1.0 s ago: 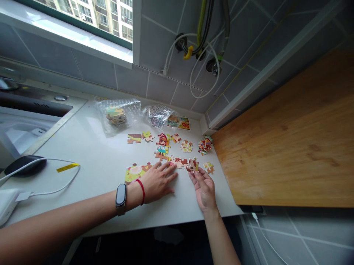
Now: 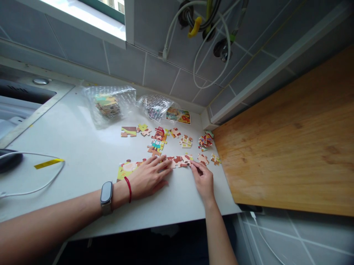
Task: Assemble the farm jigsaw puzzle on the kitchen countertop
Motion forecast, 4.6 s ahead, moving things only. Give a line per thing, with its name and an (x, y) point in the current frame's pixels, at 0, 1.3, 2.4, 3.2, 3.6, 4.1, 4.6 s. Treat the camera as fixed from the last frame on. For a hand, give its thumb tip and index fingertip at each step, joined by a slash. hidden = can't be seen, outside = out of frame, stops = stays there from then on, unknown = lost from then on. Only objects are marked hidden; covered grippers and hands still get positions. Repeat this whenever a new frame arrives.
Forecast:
peach puzzle piece with brown spot: (203, 159) (203, 159) (201, 164) (185, 177) (185, 177) (185, 177) (188, 171)
left hand: (168, 182)/(172, 170) (162, 168)/(167, 163) stops
right hand: (192, 165)/(189, 161) (206, 166)/(203, 162) (205, 164)/(207, 163) (195, 176)/(191, 176) (198, 175)/(193, 174) (185, 184)/(187, 168) (189, 178)/(188, 168)

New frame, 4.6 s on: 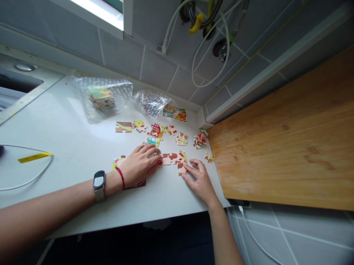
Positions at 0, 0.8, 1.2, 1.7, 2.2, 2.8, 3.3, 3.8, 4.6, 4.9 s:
peach puzzle piece with brown spot: (183, 168) (183, 168) (179, 169) (172, 170) stops
left hand: (159, 163)/(162, 160) (159, 164)/(162, 160) (159, 163)/(162, 159) (159, 163)/(162, 160) (159, 163)/(161, 160) (158, 162)/(161, 160) (151, 152)/(158, 149) (151, 154)/(158, 152) (156, 165)/(166, 165) (155, 163)/(167, 158)
right hand: (184, 174)/(183, 165) (180, 173)/(188, 164) (175, 175)/(181, 165) (169, 176)/(172, 166) (178, 176)/(178, 170) (175, 177)/(177, 169) (178, 176)/(180, 168) (177, 177)/(175, 172) (180, 179)/(175, 178) (193, 169)/(190, 165)

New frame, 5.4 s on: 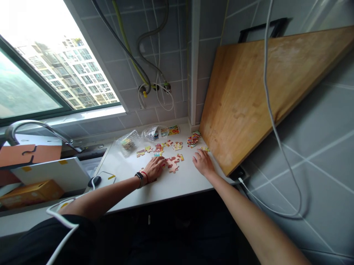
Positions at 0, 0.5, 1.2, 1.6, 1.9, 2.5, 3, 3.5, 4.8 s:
brown and peach puzzle edge piece: (169, 144) (169, 144) (173, 143) (171, 143) (170, 141) (180, 163) (181, 162) (181, 163) (183, 165)
left hand: (162, 165)/(167, 162) (162, 165)/(165, 162) (172, 146)/(173, 142) (172, 143)/(172, 140) (171, 141)/(171, 139) (179, 163)/(176, 164) (171, 161)/(174, 163) (174, 167)/(179, 164) (174, 170)/(178, 164)
right hand: (194, 157)/(194, 154) (196, 157)/(194, 154) (199, 156)/(197, 154) (199, 156)/(197, 154) (199, 156)/(197, 154) (182, 168)/(180, 158) (182, 167)/(178, 160) (184, 166)/(179, 162) (184, 166)/(182, 160)

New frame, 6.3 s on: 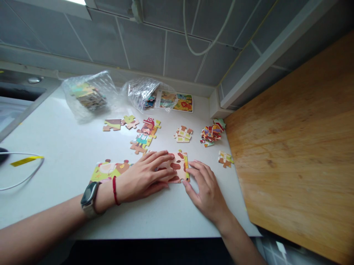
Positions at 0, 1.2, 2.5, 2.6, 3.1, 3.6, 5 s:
farmer puzzle section: (145, 135) (145, 135) (145, 135) (145, 135) (147, 134) (146, 141) (151, 148)
left hand: (167, 183)/(177, 173) outside outside (169, 255)/(170, 246) (136, 152)/(150, 140) (132, 150)/(144, 145) (141, 152)/(155, 151)
right hand: (187, 180)/(185, 172) (190, 171)/(189, 171) (155, 163)/(157, 149) (155, 162)/(156, 150) (162, 156)/(162, 153) (165, 155)/(166, 148) (164, 156)/(161, 152)

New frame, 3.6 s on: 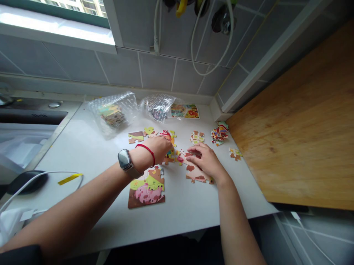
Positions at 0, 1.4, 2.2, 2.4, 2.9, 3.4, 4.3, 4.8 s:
farmer puzzle section: (169, 148) (174, 154) (176, 156) (176, 156) (176, 156) (174, 155) (177, 164) (180, 168)
left hand: (160, 157)/(167, 152) (167, 158)/(178, 156) (181, 157)/(185, 152) (180, 157)/(185, 153) (183, 155)/(183, 153) (172, 162)/(180, 139) (171, 167)/(181, 151) (178, 154)/(183, 151)
right hand: (188, 157)/(187, 152) (188, 158)/(186, 155) (187, 157)/(183, 157) (187, 157)/(183, 156) (192, 149)/(189, 147) (230, 137)/(222, 138) (203, 176)/(203, 161) (207, 176)/(208, 163)

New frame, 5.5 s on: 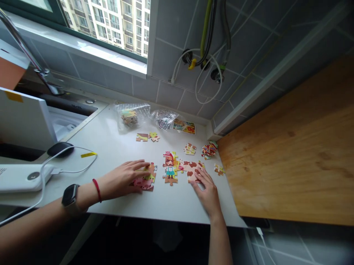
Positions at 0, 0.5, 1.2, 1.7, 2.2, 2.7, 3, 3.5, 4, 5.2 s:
pink pig puzzle section: (142, 177) (146, 176) (148, 184) (150, 184) (150, 183) (150, 183) stops
left hand: (139, 189)/(151, 175) (149, 185)/(155, 176) (149, 194)/(156, 186) (150, 195)/(158, 186) (154, 199)/(166, 181) (156, 203)/(165, 181) (152, 200)/(162, 180) (137, 199)/(149, 184) (156, 193)/(163, 189) (188, 260)/(191, 239)
right hand: (191, 181)/(192, 173) (192, 180)/(193, 173) (193, 180)/(193, 172) (193, 180)/(193, 172) (193, 180)/(193, 172) (193, 180)/(193, 172) (193, 180)/(193, 172) (195, 178)/(192, 171) (195, 179)/(192, 172) (199, 178)/(195, 178)

